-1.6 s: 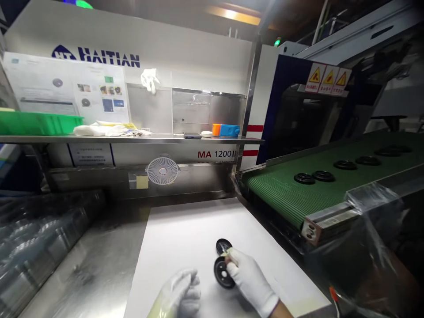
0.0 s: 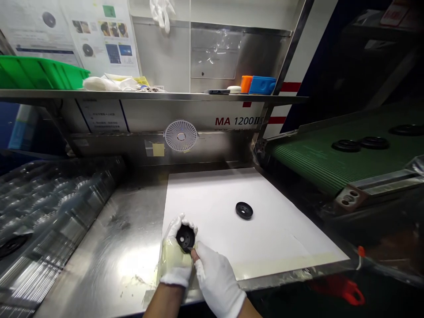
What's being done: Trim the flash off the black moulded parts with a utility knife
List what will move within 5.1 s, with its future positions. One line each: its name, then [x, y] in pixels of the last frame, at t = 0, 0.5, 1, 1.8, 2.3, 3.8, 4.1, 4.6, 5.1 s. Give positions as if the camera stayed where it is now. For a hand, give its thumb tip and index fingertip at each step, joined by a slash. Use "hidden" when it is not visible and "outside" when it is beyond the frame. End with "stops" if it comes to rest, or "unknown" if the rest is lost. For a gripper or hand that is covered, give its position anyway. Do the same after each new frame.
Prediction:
black round moulded part: [185, 238] [180, 237] [179, 241] [193, 245] [190, 244] [190, 250] [190, 247] [189, 250] [198, 260]
slim metal utility knife: [193, 250] [191, 239] [188, 252] [206, 252] [205, 246] [204, 254] [198, 262] [202, 257] [221, 261]
left hand: [185, 221]/[180, 212] [176, 215]/[177, 214] [173, 226]/[178, 215] [193, 222]/[193, 217] [190, 224]/[192, 216] [190, 231]/[194, 219] [189, 225]/[189, 220] [190, 227]/[192, 222] [199, 235]/[202, 230]
right hand: [197, 252]/[194, 259] [194, 240]/[192, 249] [191, 252]/[186, 256] [212, 259]/[206, 263] [212, 258]/[206, 259] [212, 261]/[206, 266] [206, 269]/[201, 274] [210, 264]/[204, 268] [230, 274]/[227, 284]

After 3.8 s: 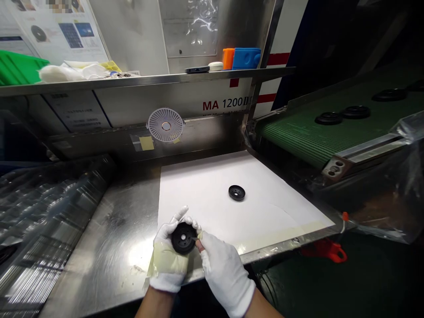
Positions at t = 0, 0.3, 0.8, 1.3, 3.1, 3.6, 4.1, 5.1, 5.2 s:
black round moulded part: [184, 238] [184, 234] [183, 237] [193, 251] [207, 250] [200, 243] [188, 246] [195, 244] [194, 243]
slim metal utility knife: [197, 239] [192, 247] [195, 243] [211, 245] [259, 200] [256, 222] [253, 245] [240, 251] [242, 252]
left hand: [180, 220]/[185, 208] [179, 214]/[179, 209] [180, 216]/[182, 211] [186, 224]/[189, 218] [200, 219]/[211, 221] [193, 214]/[204, 214] [182, 217]/[188, 216] [187, 220]/[191, 213] [188, 222]/[193, 213]
right hand: [204, 245]/[199, 250] [199, 252]/[194, 258] [202, 247]/[197, 252] [220, 255]/[216, 264] [253, 204]/[247, 195] unknown

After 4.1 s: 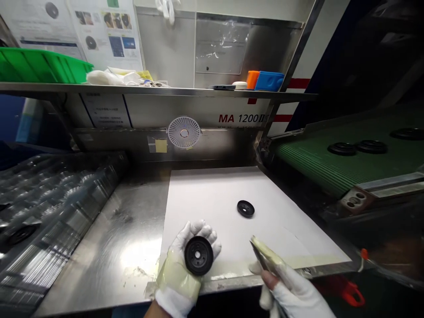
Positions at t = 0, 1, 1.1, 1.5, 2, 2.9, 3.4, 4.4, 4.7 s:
black round moulded part: [198, 255] [208, 254] [207, 252] [202, 250] [202, 250] [204, 254] [204, 257] [207, 250] [208, 259]
slim metal utility knife: [264, 267] [253, 270] [255, 271] [257, 267] [253, 265] [255, 269] [248, 263] [253, 255] [259, 262]
left hand: [195, 224]/[200, 224] [199, 229]/[203, 222] [200, 231]/[204, 222] [192, 227]/[198, 226] [195, 226]/[200, 225] [197, 231]/[199, 231] [196, 232]/[199, 233] [200, 234]/[202, 224] [214, 256]/[204, 246]
right hand: [259, 268]/[248, 256] [222, 248]/[219, 250] [223, 248]/[219, 244] [220, 250]/[219, 249] [214, 249]/[215, 242] [215, 251]/[216, 251] [215, 253]/[215, 251] [229, 245]/[224, 241] [229, 250]/[228, 250]

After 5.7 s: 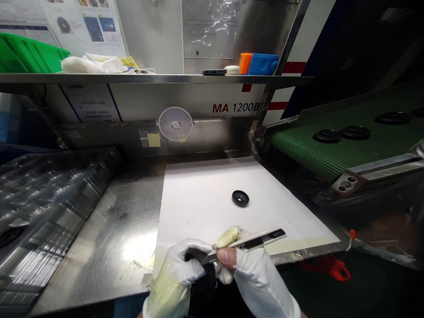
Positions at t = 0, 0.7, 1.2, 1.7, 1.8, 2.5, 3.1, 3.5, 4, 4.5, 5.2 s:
black round moulded part: [201, 273] [143, 216] [126, 217] [108, 217] stops
black round moulded part: [240, 198] [240, 198] [241, 198] [200, 228] [194, 227] [185, 237] [186, 228] [185, 231] [182, 233] stops
slim metal utility knife: [246, 245] [282, 245] [247, 186] [214, 207] [209, 226] [199, 232] [194, 240] [196, 236] [196, 236] [196, 237] [192, 242]
left hand: [213, 260]/[212, 252] [144, 222]/[147, 209] unknown
right hand: [221, 248]/[227, 269] [259, 220]/[253, 217] [247, 196]/[244, 189] [216, 212]/[211, 218] [212, 225]/[215, 238] [203, 233]/[204, 240] [199, 239]/[200, 250] [201, 238]/[200, 248] [200, 240]/[196, 243] [200, 243]/[196, 245] [197, 245]/[194, 253]

